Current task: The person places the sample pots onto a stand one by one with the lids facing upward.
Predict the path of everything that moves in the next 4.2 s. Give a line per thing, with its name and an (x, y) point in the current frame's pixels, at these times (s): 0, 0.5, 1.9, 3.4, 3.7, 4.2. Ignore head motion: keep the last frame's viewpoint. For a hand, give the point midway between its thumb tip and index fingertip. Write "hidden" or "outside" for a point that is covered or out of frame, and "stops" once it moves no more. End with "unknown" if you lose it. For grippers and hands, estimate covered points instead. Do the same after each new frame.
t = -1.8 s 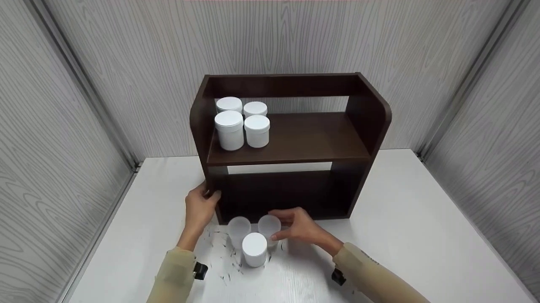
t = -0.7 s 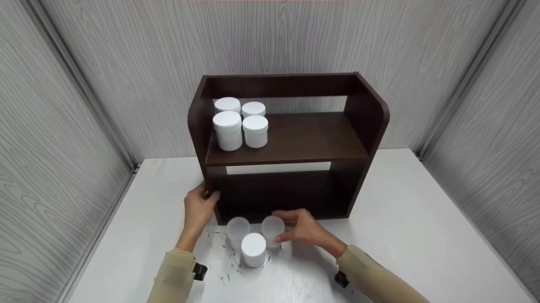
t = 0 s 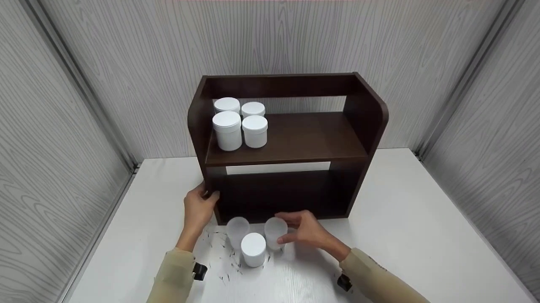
translucent plastic sample pot: (276, 232) (283, 233) (296, 207) (298, 160) (297, 145) (291, 130)
right hand: (274, 224) (281, 223) (293, 198) (296, 148) (295, 133) (289, 116)

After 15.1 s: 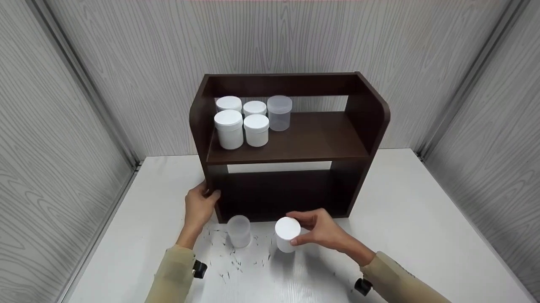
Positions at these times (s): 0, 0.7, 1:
white plastic sample pot: (287, 234) (296, 218) (298, 208)
right hand: (286, 224) (295, 208) (297, 198)

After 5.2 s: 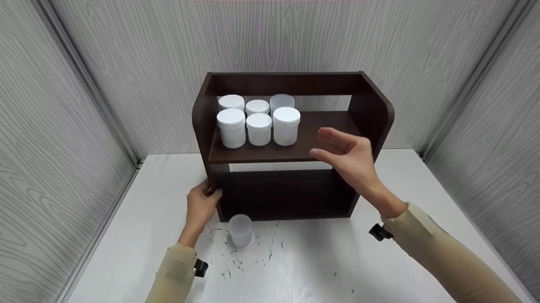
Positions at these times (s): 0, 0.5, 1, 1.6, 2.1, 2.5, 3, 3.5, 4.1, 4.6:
right hand: (313, 137) (318, 185) (321, 216) (322, 237) (312, 241) (296, 239) (273, 231) (253, 225) (242, 221) (239, 221)

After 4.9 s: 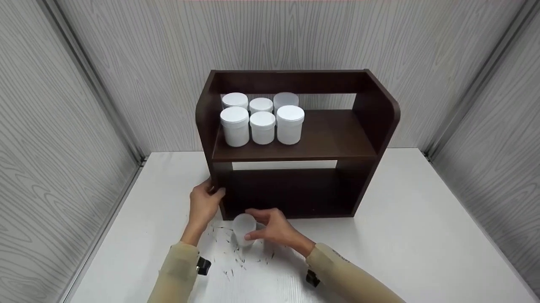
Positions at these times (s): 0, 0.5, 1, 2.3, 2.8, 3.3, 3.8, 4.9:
translucent plastic sample pot: (245, 230) (249, 231) (251, 232) (267, 241) (285, 238) (296, 233) (305, 222) (323, 165)
right hand: (242, 220) (246, 222) (249, 223) (265, 230) (283, 228) (294, 221) (304, 211) (323, 151)

